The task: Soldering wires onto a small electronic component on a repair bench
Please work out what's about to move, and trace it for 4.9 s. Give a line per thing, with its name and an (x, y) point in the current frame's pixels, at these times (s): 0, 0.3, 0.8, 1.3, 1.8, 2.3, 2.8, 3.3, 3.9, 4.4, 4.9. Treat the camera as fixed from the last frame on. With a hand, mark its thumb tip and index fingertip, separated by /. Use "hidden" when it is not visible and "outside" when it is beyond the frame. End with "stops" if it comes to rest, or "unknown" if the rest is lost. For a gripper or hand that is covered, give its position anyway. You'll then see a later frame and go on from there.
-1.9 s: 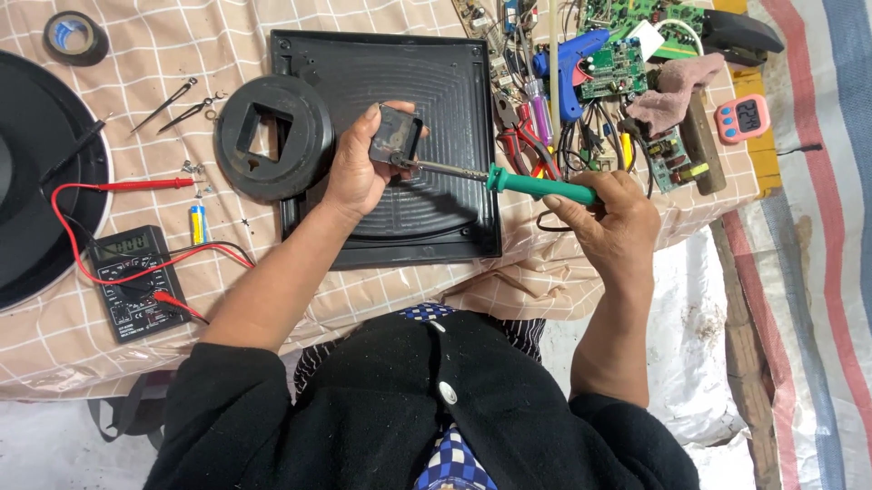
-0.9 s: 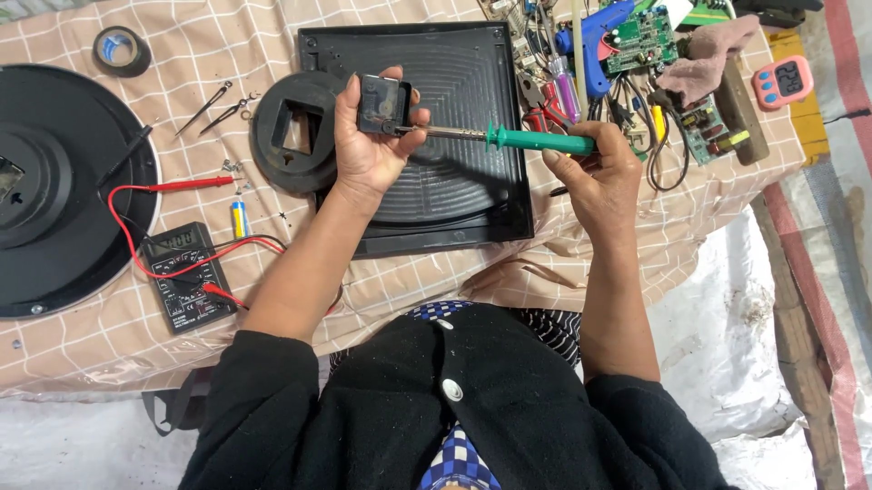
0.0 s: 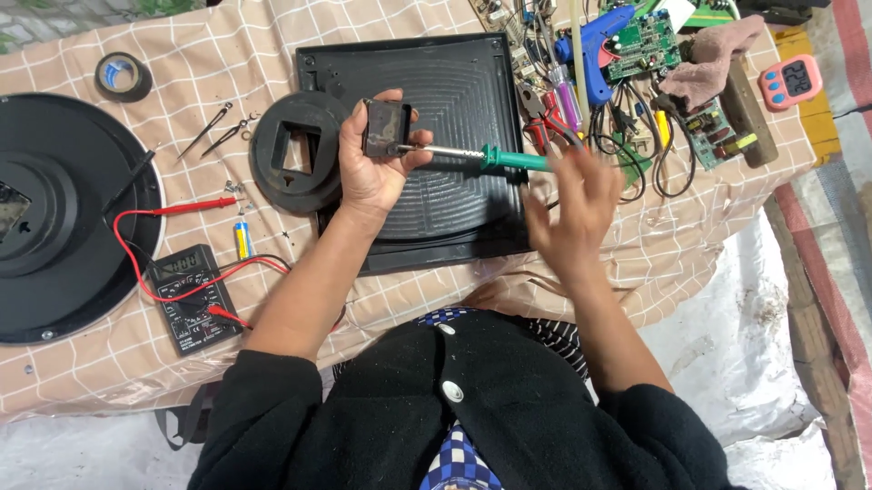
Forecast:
small black square clock movement: (387, 128) (388, 130) (388, 131) hidden hidden hidden (447, 117) (440, 122) (448, 129) stops
green-handled soldering iron: (501, 158) (502, 166) (513, 165) (601, 104) (580, 90) (575, 79) (586, 79) (598, 87) (588, 127) (580, 133) (576, 141)
left hand: (361, 107)/(397, 95) (363, 109)/(399, 96) (359, 109)/(400, 95) (360, 394)/(475, 371) (380, 412)/(473, 393) (386, 397)/(515, 356) (425, 87)/(466, 76) (414, 94)/(453, 93) (426, 99)/(464, 103) stops
right hand: (523, 183)/(547, 157) (512, 209)/(520, 181) (547, 159)/(528, 149) (593, 97)/(601, 92) (573, 82)/(580, 78) (565, 74)/(576, 68) (571, 74)/(582, 71) (583, 78)/(595, 73) (588, 127)/(593, 118) (569, 136)/(576, 121) (568, 149)/(576, 131)

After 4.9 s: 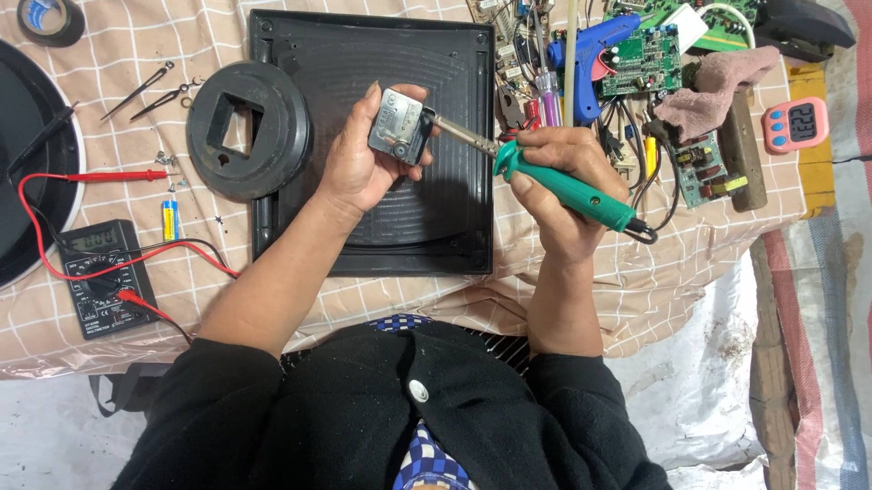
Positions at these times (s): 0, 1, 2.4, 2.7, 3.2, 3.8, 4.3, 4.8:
green-handled soldering iron: (529, 170) (512, 196) (566, 115) stops
left hand: (377, 89)/(424, 96) (401, 104)/(435, 110) (380, 90)/(416, 95) (379, 90)/(416, 94) stops
right hand: (517, 179)/(531, 158) (492, 198)/(502, 183) (553, 108)/(562, 102) stops

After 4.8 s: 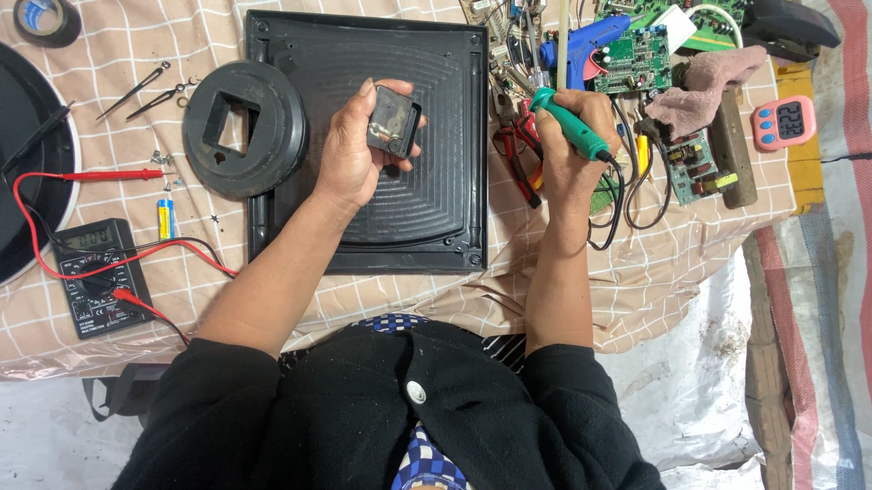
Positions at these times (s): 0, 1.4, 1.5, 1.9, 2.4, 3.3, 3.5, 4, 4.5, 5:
green-handled soldering iron: (557, 113) (554, 170) (543, 171) (513, 165) (509, 166) (500, 177) (556, 160) (560, 119) stops
left hand: (368, 87)/(410, 92) (368, 87)/(409, 93) (370, 88)/(412, 94) (373, 89)/(414, 98) (371, 90)/(415, 99) (387, 99)/(420, 104) (373, 90)/(407, 95) stops
right hand: (547, 110)/(556, 104) (551, 176)/(562, 158) (537, 178)/(547, 158) (504, 168)/(515, 154) (497, 167)/(508, 156) (484, 174)/(497, 167) (546, 159)/(562, 149) (548, 109)/(559, 105) stops

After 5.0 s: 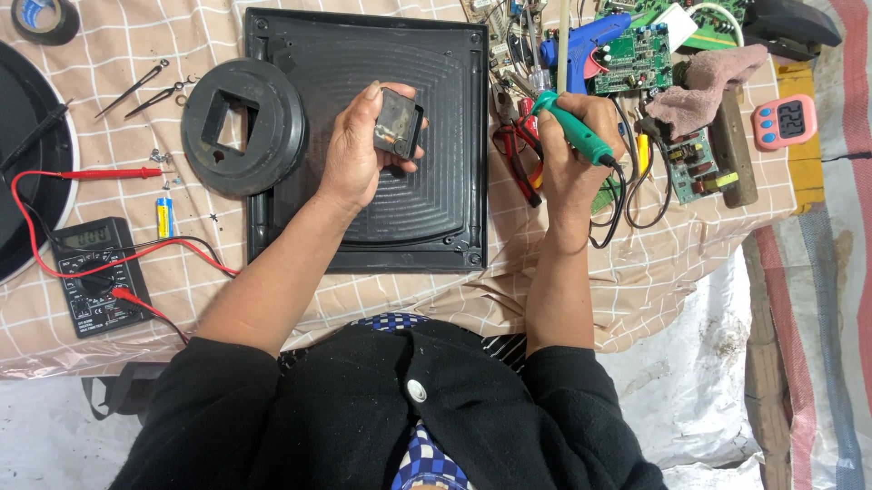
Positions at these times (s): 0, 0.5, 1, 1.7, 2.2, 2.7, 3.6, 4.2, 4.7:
green-handled soldering iron: (560, 117) (559, 118) (560, 118) (543, 171) (517, 172) (514, 176) (506, 190) (506, 192) (508, 181)
left hand: (376, 90)/(412, 95) (378, 89)/(413, 97) (375, 90)/(413, 96) (359, 82)/(406, 91) (364, 84)/(410, 94) (370, 89)/(415, 98) (388, 98)/(421, 104) stops
right hand: (548, 110)/(557, 106) (546, 110)/(557, 108) (547, 111)/(557, 107) (538, 177)/(548, 158) (507, 177)/(514, 162) (505, 179)/(512, 167) (492, 193)/(500, 179) (489, 190)/(497, 179) (493, 174)/(506, 167)

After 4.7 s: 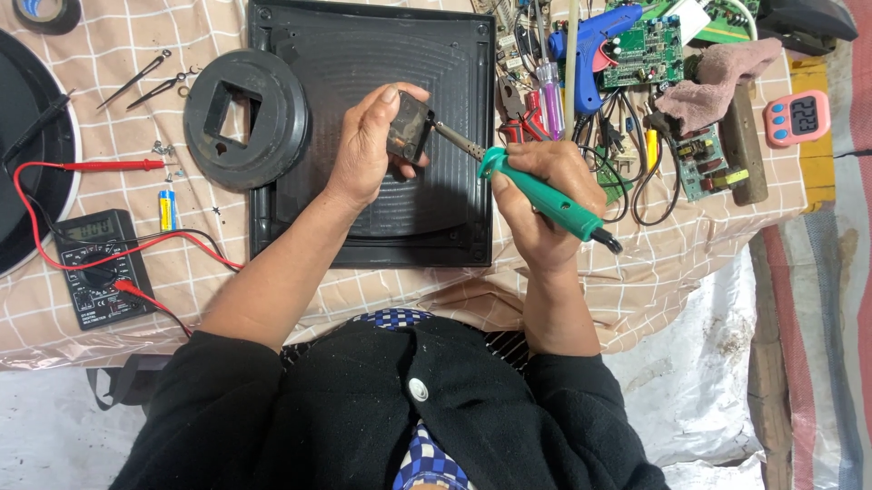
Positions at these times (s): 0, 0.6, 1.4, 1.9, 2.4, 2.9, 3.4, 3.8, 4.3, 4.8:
small black square clock movement: (409, 128) (404, 122) (403, 122) (402, 120) (392, 115) (395, 118) stops
green-handled soldering iron: (514, 177) (573, 115) (563, 110) (564, 112) (564, 117) (538, 163) (529, 160) (530, 160) (527, 164) (523, 182)
left hand: (393, 92)/(428, 99) (383, 84)/(419, 93) (382, 83)/(419, 94) (378, 82)/(419, 93) (368, 79)/(414, 89) (372, 81)/(418, 91) stops
right hand: (498, 170)/(511, 162) (563, 107)/(572, 100) (551, 102)/(562, 99) (550, 104)/(562, 101) (551, 109)/(564, 104) (529, 168)/(542, 151) (521, 160)/(532, 147) (524, 162)/(533, 150) (522, 167)/(532, 156) (511, 185)/(521, 174)

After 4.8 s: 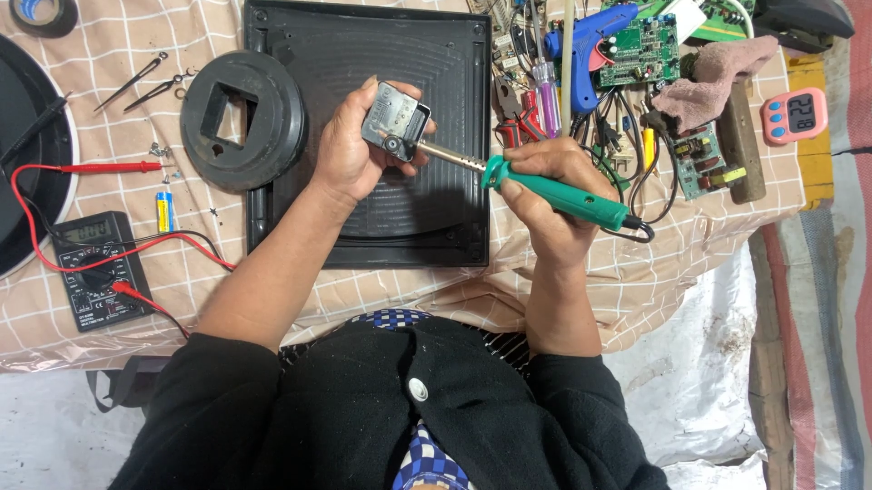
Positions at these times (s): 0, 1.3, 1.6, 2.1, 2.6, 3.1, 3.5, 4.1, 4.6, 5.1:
green-handled soldering iron: (519, 180) (533, 182) (582, 127) (558, 112) (557, 115) (556, 115) (556, 114) (557, 114) (558, 113) (556, 150)
right hand: (507, 183)/(517, 171) (521, 185)/(529, 173) (567, 118)/(579, 111) (543, 105)/(557, 97) (543, 104)/(553, 104) (543, 105)/(553, 104) (545, 107)/(553, 106) (545, 105)/(552, 105) (547, 106)/(556, 105) (542, 150)/(557, 139)

